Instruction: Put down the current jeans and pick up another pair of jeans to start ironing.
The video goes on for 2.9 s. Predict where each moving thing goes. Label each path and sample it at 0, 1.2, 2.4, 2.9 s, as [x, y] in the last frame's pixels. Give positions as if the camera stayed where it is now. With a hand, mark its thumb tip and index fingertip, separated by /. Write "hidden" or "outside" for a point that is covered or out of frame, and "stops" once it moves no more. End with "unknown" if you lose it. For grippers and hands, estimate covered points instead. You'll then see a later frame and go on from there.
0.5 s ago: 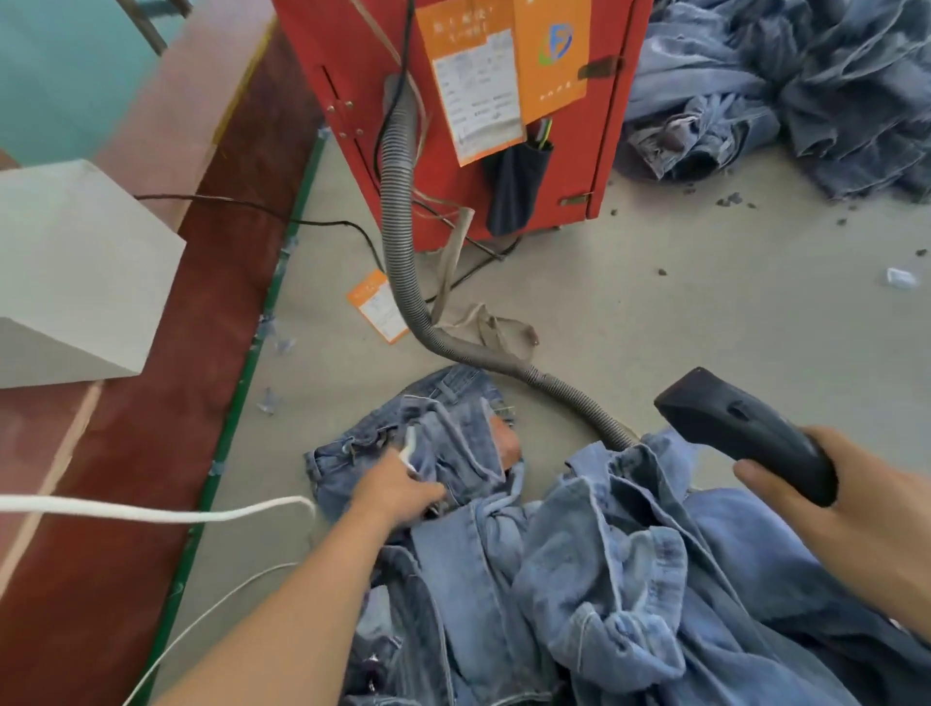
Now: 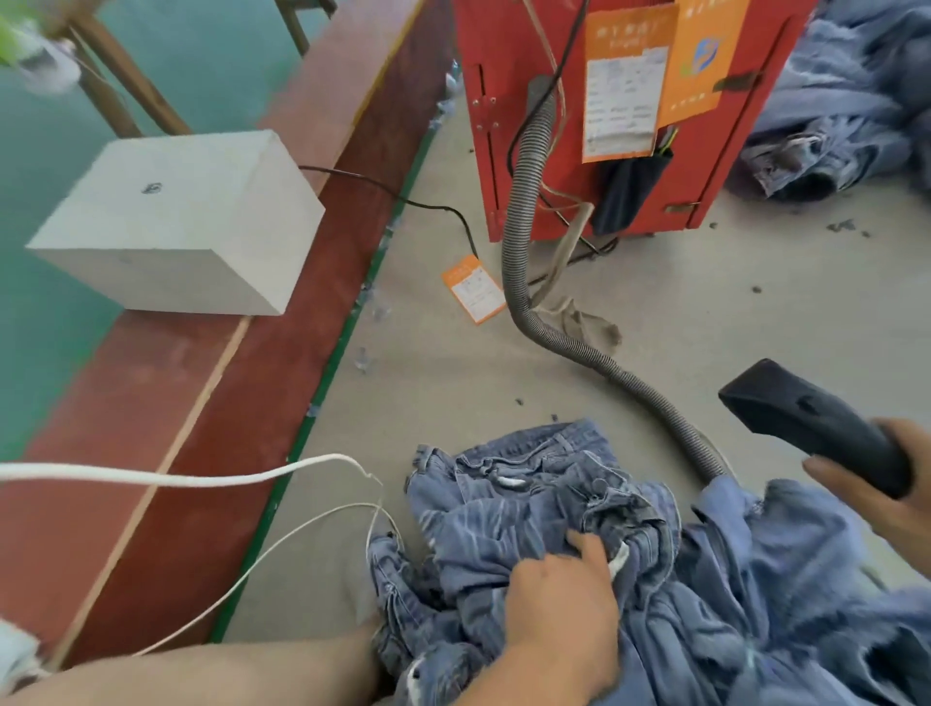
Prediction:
black handheld tool with grey hose: [812, 422] [688, 511] outside outside
blue jeans with faded streaks: [524, 531] [539, 518] [522, 481] [522, 481]
blue jeans: [771, 590] [771, 590] [834, 660] [811, 633]
left hand: [587, 599]/[580, 514] [620, 603]/[642, 592] [760, 546]/[749, 522] [713, 532]/[719, 516]
right hand: [844, 478]/[874, 445] [706, 538]/[718, 523] outside [928, 513]/outside

